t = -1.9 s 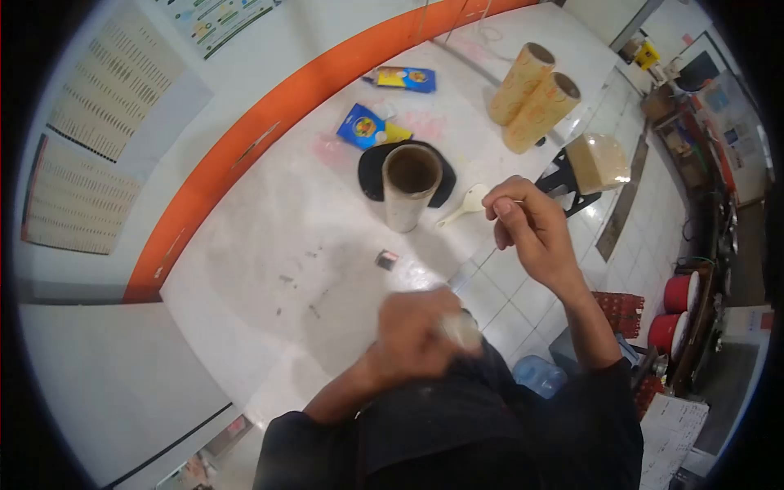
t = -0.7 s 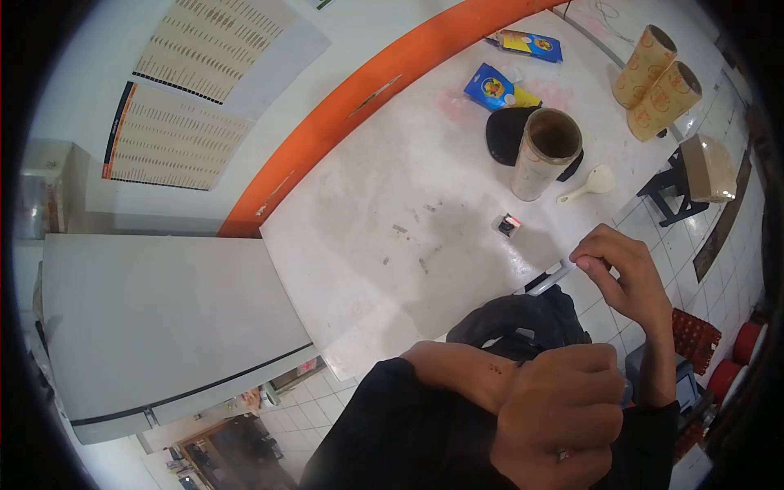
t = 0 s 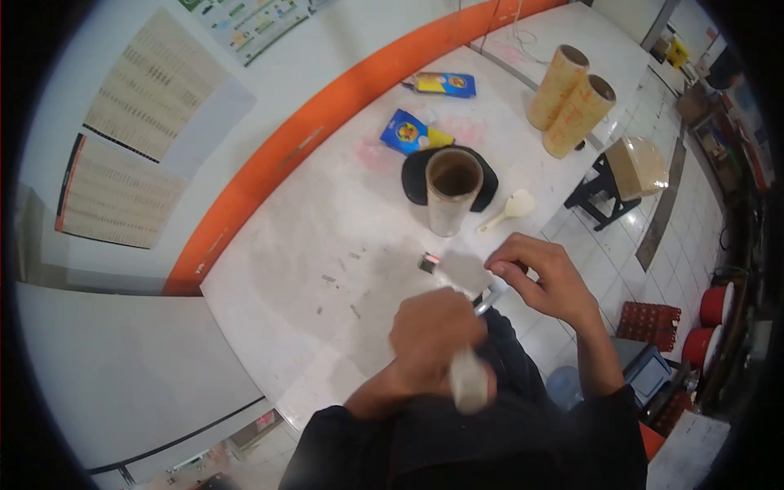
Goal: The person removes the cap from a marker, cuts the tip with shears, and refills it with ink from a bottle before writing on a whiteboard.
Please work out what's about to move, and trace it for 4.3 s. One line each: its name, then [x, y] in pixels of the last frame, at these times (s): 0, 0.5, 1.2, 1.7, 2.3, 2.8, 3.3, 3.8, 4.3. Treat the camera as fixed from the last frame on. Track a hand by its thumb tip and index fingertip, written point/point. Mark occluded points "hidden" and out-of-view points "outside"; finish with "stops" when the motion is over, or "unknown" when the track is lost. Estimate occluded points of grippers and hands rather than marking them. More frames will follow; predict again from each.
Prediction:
white marker with black cap: [466, 370] [454, 453] [424, 320] [446, 372] [444, 459] [444, 458] [429, 304] [432, 287] [422, 277]
left hand: [497, 358]/[480, 333] [512, 453]/[486, 452] [435, 338]/[435, 304] [469, 370]/[457, 348] outside/[459, 447] [462, 466]/[450, 446] [443, 312]/[432, 310] [457, 283]/[437, 278] [442, 278]/[434, 286]
right hand: [501, 269]/[500, 266] [499, 279]/[498, 275] [506, 272]/[504, 270] [470, 318]/[464, 305] [466, 307]/[460, 299] [467, 306]/[461, 300] [470, 293]/[462, 284] [439, 264]/[463, 262] [421, 246]/[449, 254]

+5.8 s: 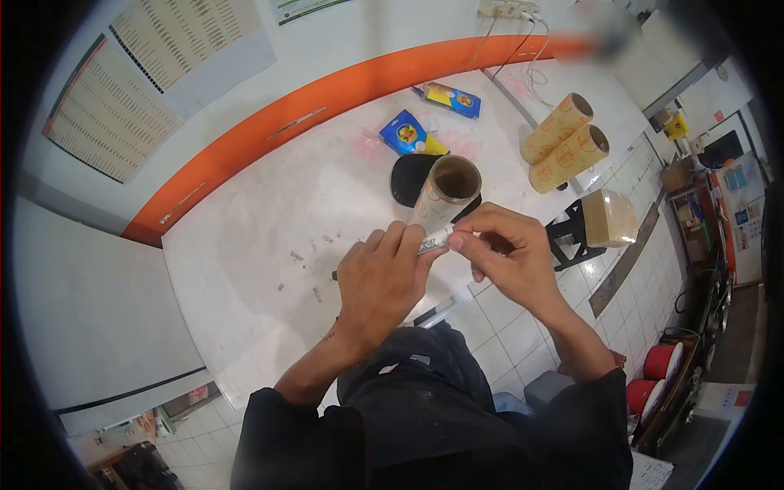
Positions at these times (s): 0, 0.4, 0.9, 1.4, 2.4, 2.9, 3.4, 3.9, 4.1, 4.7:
white marker with black cap: [416, 249] [427, 271] [428, 306] [429, 358] [438, 334] [384, 258] [378, 228] [440, 326] [432, 340] [400, 327]
left hand: [437, 253]/[420, 236] [447, 291]/[446, 270] [461, 475]/[445, 474] [484, 484]/[483, 481] [465, 465]/[458, 443] [390, 267]/[390, 248] [383, 228]/[388, 226] [535, 442]/[514, 407] [522, 450]/[488, 424] [520, 434]/[476, 404]
right hand: [459, 245]/[457, 240] [530, 195]/[523, 194] [505, 217]/[499, 219] [485, 230]/[481, 230] [511, 238]/[506, 239] [501, 234]/[498, 237] [478, 228]/[476, 226] [487, 251]/[483, 249] [491, 255]/[489, 254] [494, 257]/[491, 256]

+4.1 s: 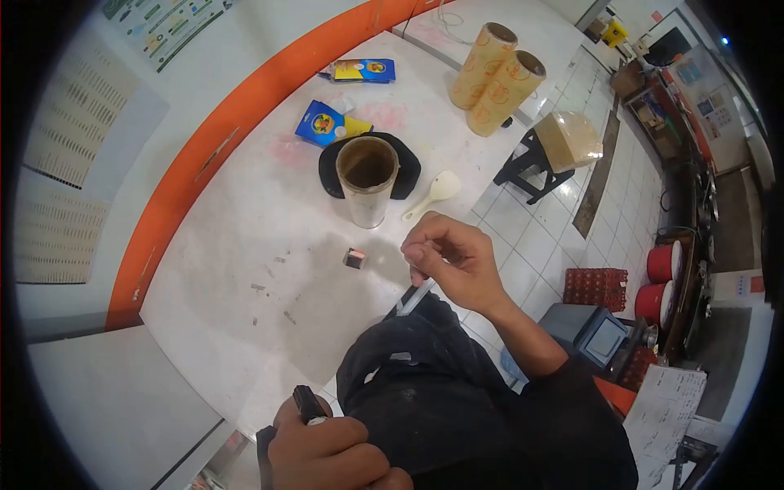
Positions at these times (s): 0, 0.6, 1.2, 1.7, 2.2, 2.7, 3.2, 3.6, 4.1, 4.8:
white marker with black cap: [317, 420] [277, 415] [278, 445] [221, 424] [199, 382] [219, 414] [197, 409] [251, 288] [286, 285] [278, 271]
left hand: outside outside/[374, 489] [356, 442]/[289, 412] outside [315, 464]/[274, 431] outside/[297, 483] [278, 474]/[235, 444] [272, 282]/[250, 280] [298, 287]/[272, 272] [296, 270]/[279, 257]
right hand: [411, 255]/[410, 253] [419, 253]/[415, 252] [407, 243]/[404, 242] [405, 244]/[400, 245] [412, 244]/[410, 245] [411, 247]/[408, 248] [417, 245]/[415, 248] [404, 242]/[403, 245] [301, 298]/[295, 275] [322, 260]/[301, 244]

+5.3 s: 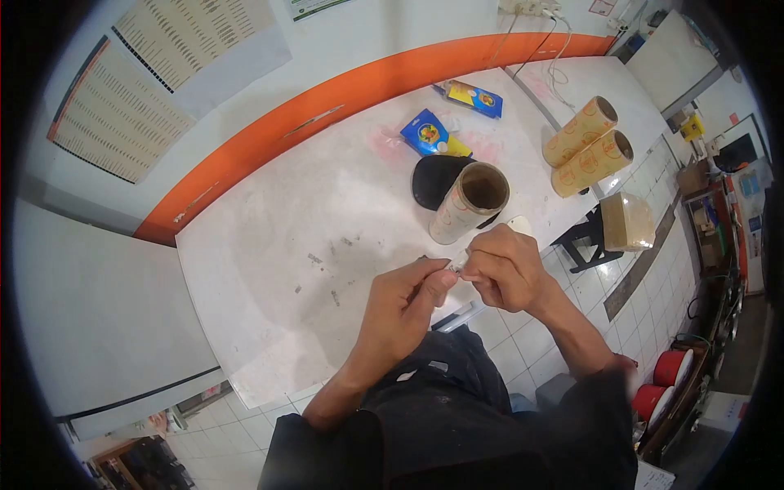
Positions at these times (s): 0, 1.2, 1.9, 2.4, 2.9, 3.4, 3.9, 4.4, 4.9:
white marker with black cap: [448, 268] [402, 285] [437, 260] [410, 294] [433, 269] [453, 246] [439, 235] [457, 243] hidden
left hand: [448, 272]/[453, 275] [370, 262]/[425, 275] [429, 261]/[431, 247] [379, 267]/[422, 295] [468, 268]/[462, 264] [468, 255]/[457, 247] [452, 240]/[444, 235] [462, 252]/[449, 232] [465, 240]/[462, 224]
right hand: [466, 270]/[467, 261] [485, 227]/[489, 252] [459, 261]/[459, 260] [472, 257]/[472, 262] [477, 259]/[495, 259] [463, 214]/[475, 244] [474, 229]/[482, 228] [488, 236]/[494, 213] [479, 260]/[450, 242]

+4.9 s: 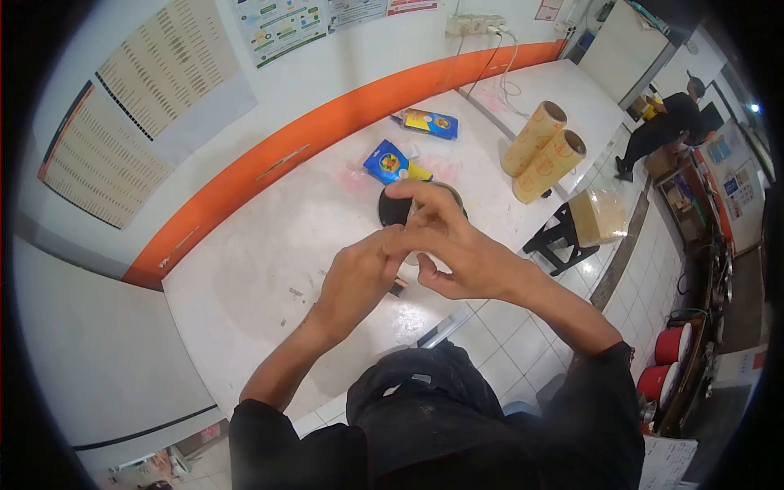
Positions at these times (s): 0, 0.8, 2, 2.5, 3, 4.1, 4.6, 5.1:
white marker with black cap: hidden hidden [420, 323] [409, 358] [411, 367] [469, 366] [421, 360] [412, 372]
left hand: [413, 248]/[410, 235] [408, 239]/[416, 253] [429, 350]/[421, 308] [467, 470]/[452, 484] outside [526, 481]/[523, 459] [457, 330]/[441, 305] [448, 457]/[416, 458]
right hand: [427, 262]/[394, 247] [421, 266]/[393, 222] [533, 207]/[532, 226] [526, 267]/[519, 280] [501, 282]/[507, 291] [525, 283]/[531, 288] [531, 263]/[532, 276] [521, 275]/[519, 286]

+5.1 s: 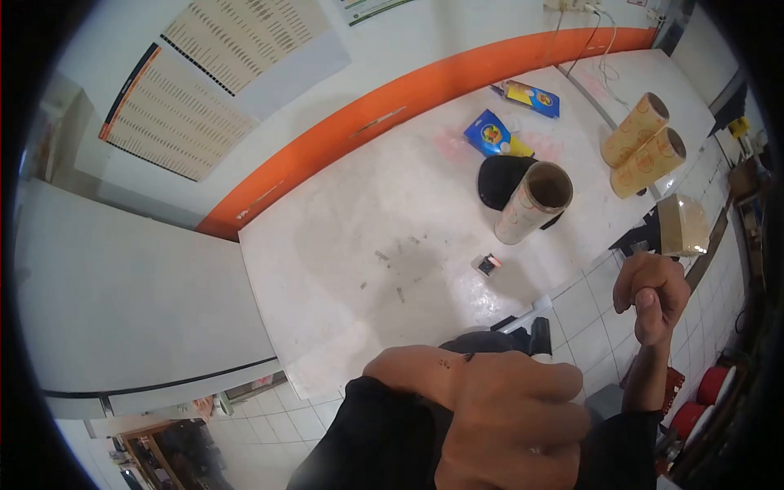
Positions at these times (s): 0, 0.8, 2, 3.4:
white marker with black cap: [539, 386] [521, 365] [520, 256] [449, 434]
left hand: [550, 481]/[520, 480] [515, 478]/[517, 449] [530, 253]/[522, 246] outside
right hand: [644, 289]/[635, 298] [648, 290]/[635, 294] [583, 244]/[583, 246] [598, 264]/[598, 270]

